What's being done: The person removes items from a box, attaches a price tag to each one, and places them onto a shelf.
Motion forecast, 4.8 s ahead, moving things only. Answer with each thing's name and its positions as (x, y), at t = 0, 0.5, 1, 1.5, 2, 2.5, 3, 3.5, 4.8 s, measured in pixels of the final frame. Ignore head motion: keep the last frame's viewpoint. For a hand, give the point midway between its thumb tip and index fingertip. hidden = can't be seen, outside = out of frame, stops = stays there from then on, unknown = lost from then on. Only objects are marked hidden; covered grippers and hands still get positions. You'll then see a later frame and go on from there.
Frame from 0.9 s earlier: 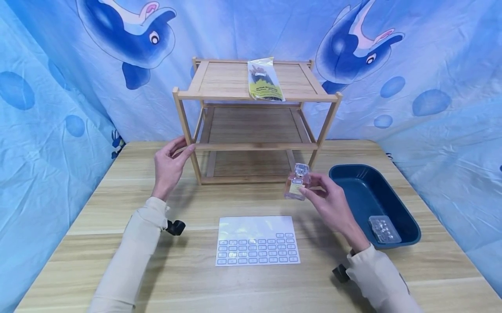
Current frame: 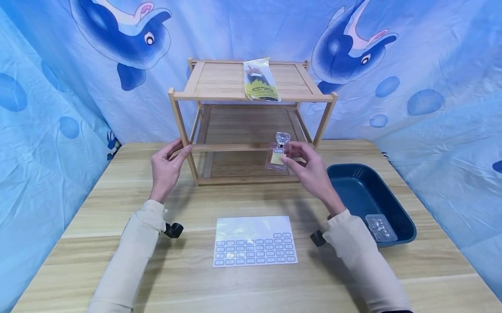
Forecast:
glass perfume bottle: (278, 154) (267, 143) (258, 132) (255, 126) stops
right hand: (280, 153) (268, 141) (259, 131) (255, 123) (253, 122) (252, 122) (253, 121) (255, 121) (274, 154)

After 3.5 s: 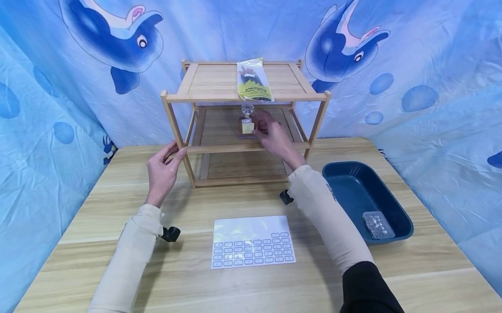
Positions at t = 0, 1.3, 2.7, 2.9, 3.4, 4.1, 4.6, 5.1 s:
left hand: (175, 144) (176, 148) (258, 199) (269, 205) (295, 217) (318, 229) (331, 231) (337, 232)
right hand: (249, 121) (268, 154) (305, 175) (311, 179) (330, 182) (352, 191) (359, 196) (361, 198)

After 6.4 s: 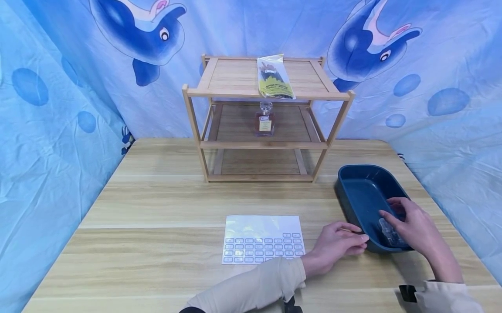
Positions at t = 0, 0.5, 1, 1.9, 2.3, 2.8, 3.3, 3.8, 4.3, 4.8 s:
small clear plastic case: (392, 231) (392, 231) (392, 231) (392, 231) (392, 231) (390, 230) (390, 228) (389, 225) (386, 215) (375, 213)
right hand: (384, 208) (387, 213) (390, 217) (389, 218) stops

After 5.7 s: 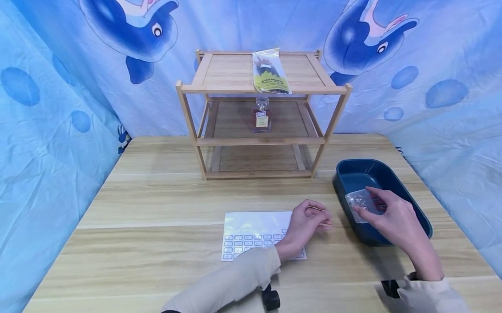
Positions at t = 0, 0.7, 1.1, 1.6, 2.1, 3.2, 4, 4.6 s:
small clear plastic case: (362, 206) (348, 208) (336, 210) (326, 215) (323, 219) (322, 220) (321, 218) hidden
left hand: (326, 213) (288, 197) (272, 191) (259, 189) (244, 192) (232, 194) (226, 199) (227, 211)
right hand: (359, 200) (342, 201) (331, 204) (320, 210) (320, 213) (318, 215) (305, 211) (293, 216)

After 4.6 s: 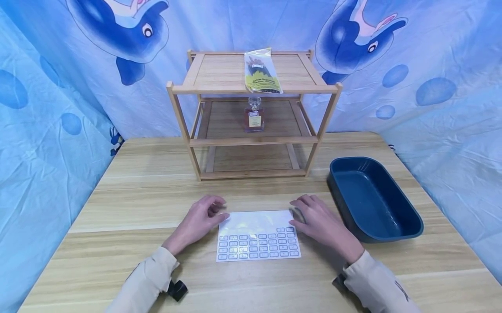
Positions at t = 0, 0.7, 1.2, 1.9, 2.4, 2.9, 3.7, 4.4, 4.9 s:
white sheet of price labels: (258, 235) (258, 235) (258, 235) (258, 235) (256, 226) (252, 224) stops
left hand: (221, 212) (222, 218) (221, 220) (221, 219) (220, 211) (217, 206) (226, 202) (256, 206) (265, 212)
right hand: (287, 215) (284, 217) (282, 217) (284, 217) (282, 208) (281, 206) stops

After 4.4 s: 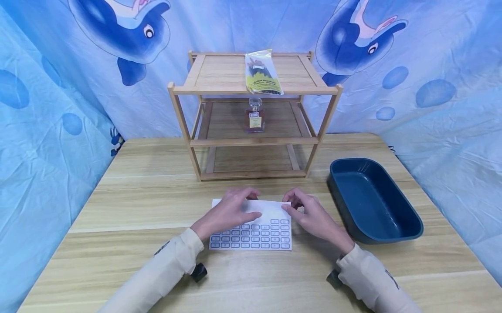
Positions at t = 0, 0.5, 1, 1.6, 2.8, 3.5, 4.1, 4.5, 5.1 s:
left hand: (257, 206) (265, 212) (265, 213) (267, 210) stops
right hand: (279, 207) (279, 206) (278, 206) (271, 215) (267, 223) stops

